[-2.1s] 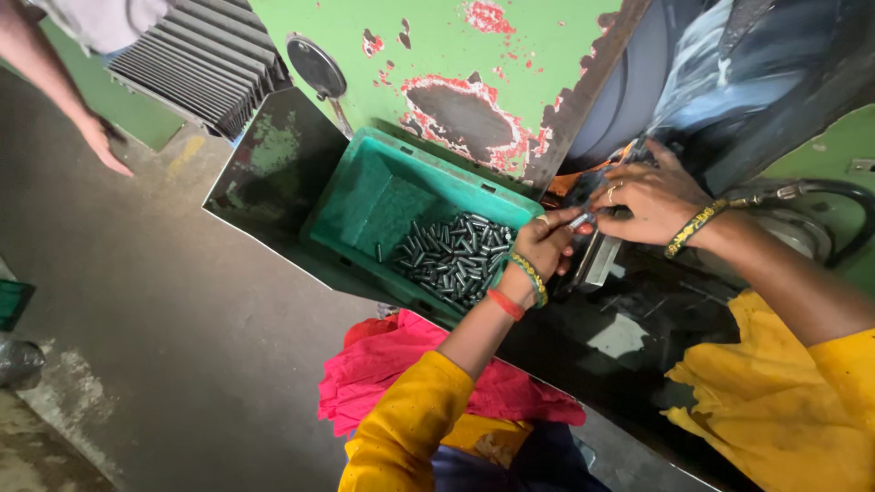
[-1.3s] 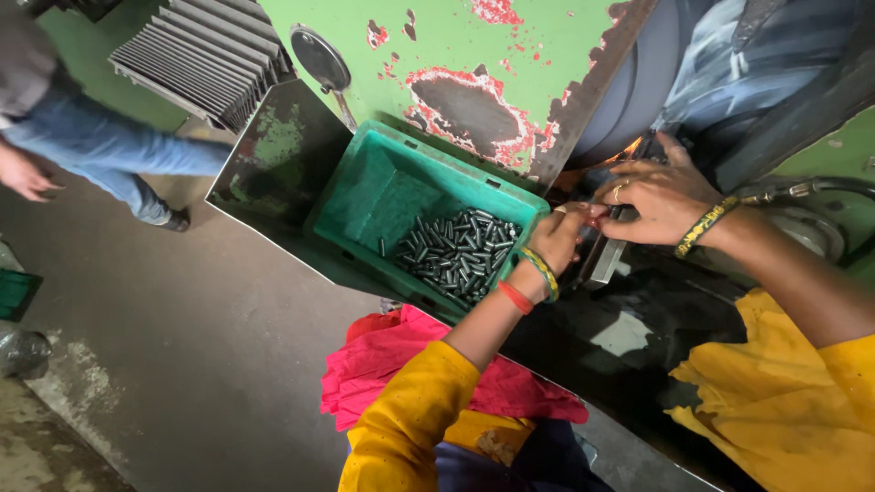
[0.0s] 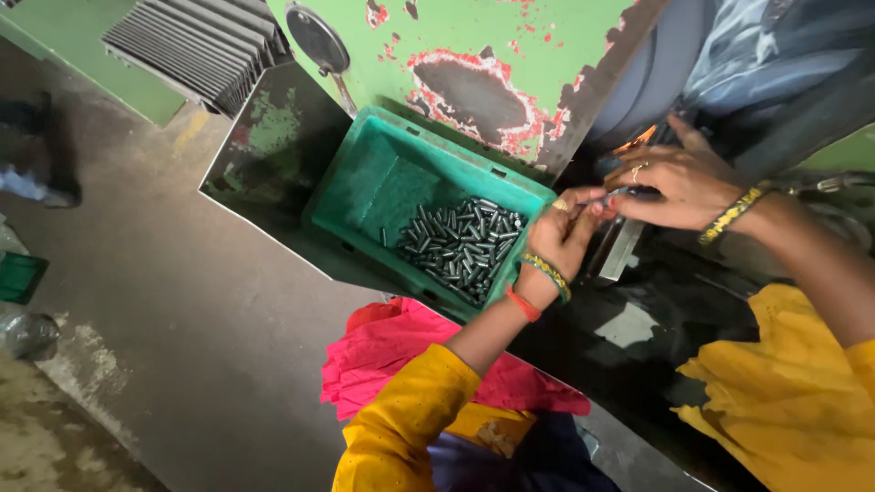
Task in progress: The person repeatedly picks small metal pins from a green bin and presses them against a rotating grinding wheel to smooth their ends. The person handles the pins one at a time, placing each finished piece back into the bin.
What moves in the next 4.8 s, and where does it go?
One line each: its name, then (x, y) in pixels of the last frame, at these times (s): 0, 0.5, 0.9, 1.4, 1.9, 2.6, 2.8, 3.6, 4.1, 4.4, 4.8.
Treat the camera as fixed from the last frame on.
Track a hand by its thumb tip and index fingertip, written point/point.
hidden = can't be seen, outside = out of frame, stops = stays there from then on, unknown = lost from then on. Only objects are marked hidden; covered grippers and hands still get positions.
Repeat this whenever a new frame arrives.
handful of small metal pins: hidden hidden hidden hidden (479, 206) (499, 222) (528, 222) (595, 209) (493, 232) (515, 221) (582, 225)
left hand: (602, 206)/(607, 193) (500, 233)/(458, 204) (513, 230)/(478, 191) (481, 216)/(477, 197) (488, 206)/(484, 198) (494, 210)/(506, 198) (525, 195)/(537, 192) (609, 204)/(616, 203) (490, 208)/(509, 202) (516, 223)/(521, 204) (608, 227)/(601, 216)
right hand: (619, 207)/(613, 185) (621, 210)/(624, 193) (621, 204)/(613, 189) (631, 198)/(623, 189) (622, 197)/(618, 190) (633, 193)/(630, 179) (632, 195)/(627, 181) (624, 199)/(616, 178) (631, 203)/(626, 183) (629, 195)/(623, 178) (630, 193)/(623, 180)

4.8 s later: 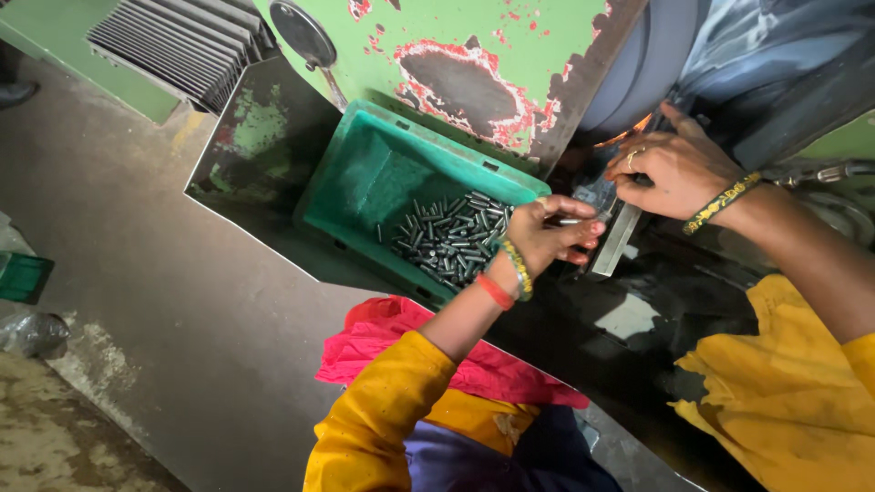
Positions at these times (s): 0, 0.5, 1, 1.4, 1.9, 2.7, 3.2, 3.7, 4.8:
handful of small metal pins: (571, 224) (568, 220) (573, 230) (572, 222) (496, 228) (575, 210) (586, 228) (578, 208) hidden
left hand: (597, 226)/(592, 215) (562, 209)/(581, 198) (595, 233)/(596, 224) (571, 186)/(594, 193) (484, 215)/(502, 204) (572, 211)/(586, 190) (580, 239)/(584, 223) (580, 227)/(597, 181) (576, 185)/(586, 165)
right hand: (620, 191)/(614, 179) (610, 213)/(612, 190) (620, 197)/(616, 184) (610, 218)/(613, 186) (621, 201)/(617, 181) (614, 215)/(614, 183) (621, 193)/(616, 183) (617, 214)/(616, 185) (634, 223)/(618, 189)

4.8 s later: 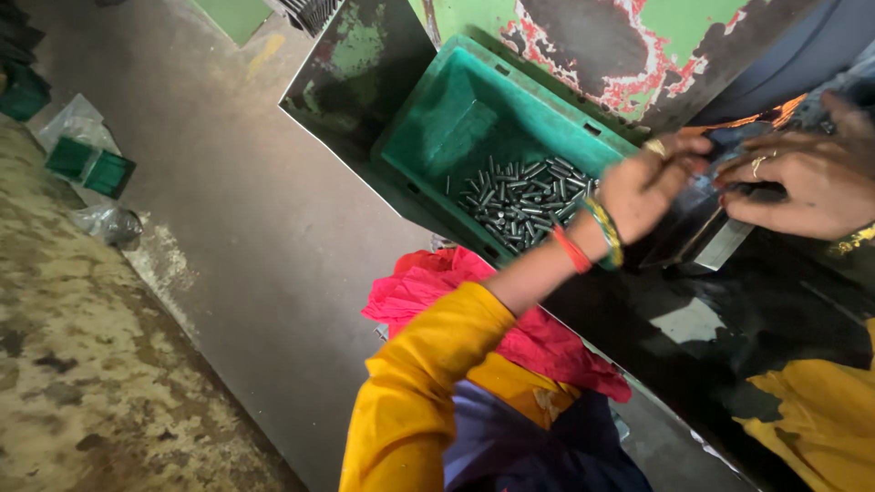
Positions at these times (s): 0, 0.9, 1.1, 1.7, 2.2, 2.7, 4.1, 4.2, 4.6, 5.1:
handful of small metal pins: hidden hidden hidden hidden (556, 194) (665, 205) (655, 226) (662, 226) (667, 193) (618, 173)
left hand: (685, 164)/(704, 143) (526, 206)/(499, 170) (509, 189)/(501, 179) (553, 179)/(540, 170) (554, 172)/(568, 163) (697, 207)/(695, 200) (663, 206)/(670, 204) (677, 204)/(680, 200) (711, 193)/(688, 185) (611, 151)/(633, 147)
right hand: (735, 220)/(724, 179) (733, 205)/(730, 186) (734, 203)/(730, 184) (729, 199)/(730, 181) (743, 192)/(739, 172) (734, 187)/(732, 171) (721, 202)/(720, 179) (722, 198)/(720, 177) (722, 188)/(713, 165) (716, 214)/(718, 186)

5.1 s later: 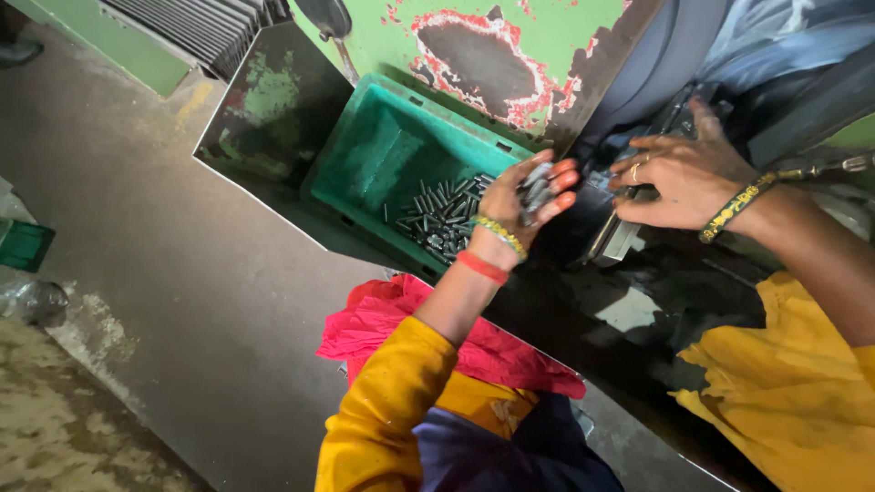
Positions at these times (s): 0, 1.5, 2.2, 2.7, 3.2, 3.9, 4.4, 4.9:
handful of small metal pins: (536, 190) (496, 203) (581, 220) (558, 203) (508, 224) (586, 199) (571, 215) (576, 227)
left hand: (525, 171)/(544, 165) (494, 180)/(507, 182) (596, 222)/(598, 213) (551, 163)/(583, 177) (499, 223)/(506, 208) (616, 209)/(600, 193) (569, 200)/(583, 185) (603, 223)/(607, 221)
right hand: (620, 216)/(619, 191) (625, 215)/(620, 192) (629, 196)/(624, 184) (616, 217)/(618, 189) (624, 208)/(621, 190) (617, 215)/(612, 180) (626, 210)/(623, 186) (630, 200)/(623, 181)

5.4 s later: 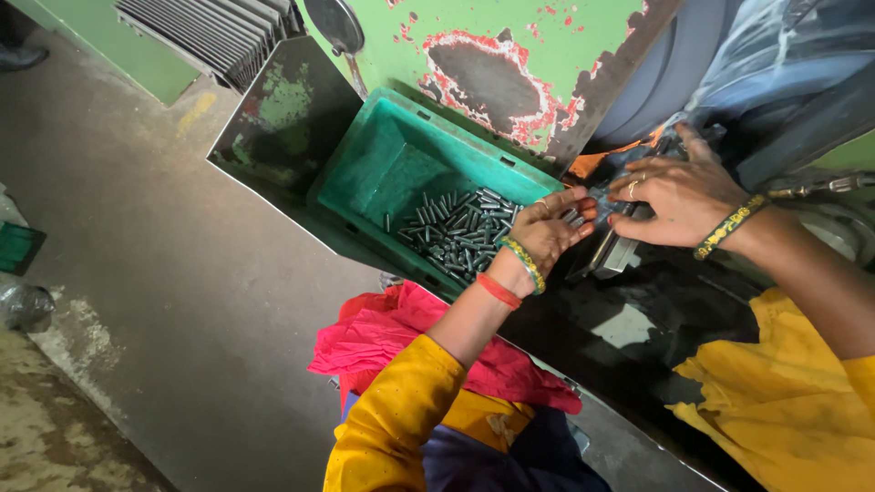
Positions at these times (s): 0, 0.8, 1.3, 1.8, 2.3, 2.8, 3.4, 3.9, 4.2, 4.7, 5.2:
handful of small metal pins: (571, 216) (588, 224) (587, 225) (601, 243) (611, 221) hidden hidden hidden hidden hidden hidden
handful of small metal pins: hidden hidden hidden hidden hidden hidden hidden (462, 219) (478, 219) (487, 233) (583, 225)
left hand: (574, 233)/(583, 194) (612, 231)/(613, 220) (577, 232)/(589, 211) (599, 257)/(601, 232) (597, 223)/(613, 195) (500, 219)/(476, 207) (461, 245)/(447, 216) (467, 236)/(461, 223) (473, 202)/(487, 202) (482, 216)/(499, 209) (620, 233)/(612, 225)
right hand: (615, 228)/(620, 198) (628, 208)/(623, 196) (615, 230)/(621, 202) (626, 212)/(626, 202) (632, 210)/(631, 195) (631, 215)/(634, 195) (630, 216)/(629, 201) (632, 205)/(635, 194) (634, 205)/(635, 192) (637, 202)/(635, 190) (638, 197)/(633, 190)

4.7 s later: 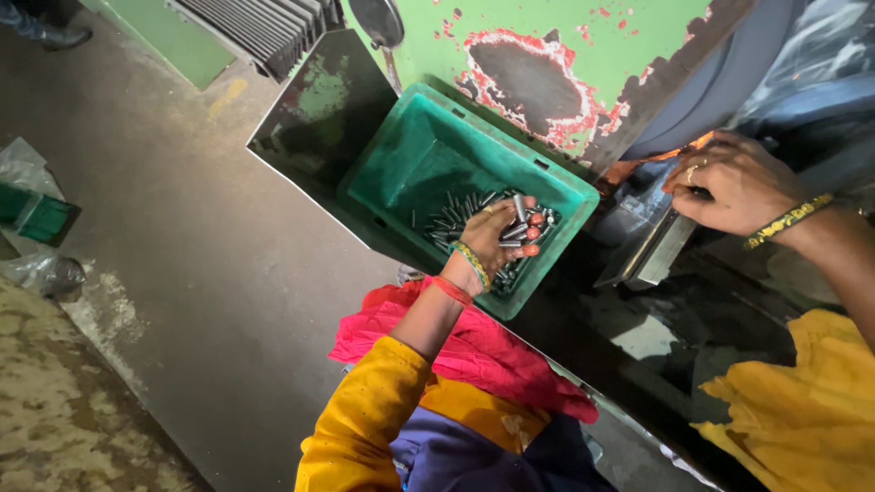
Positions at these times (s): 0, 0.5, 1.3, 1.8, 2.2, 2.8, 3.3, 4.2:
handful of small metal pins: (517, 225) (616, 223) (603, 222) (618, 218) (614, 225) (611, 228) (627, 219) (617, 223)
left hand: (514, 208)/(531, 202) (654, 233)/(646, 225) (610, 215)/(626, 198) (652, 222)/(650, 214) (635, 192)/(641, 202) (613, 196)/(629, 198) (641, 214)/(648, 201) (624, 208)/(634, 198)

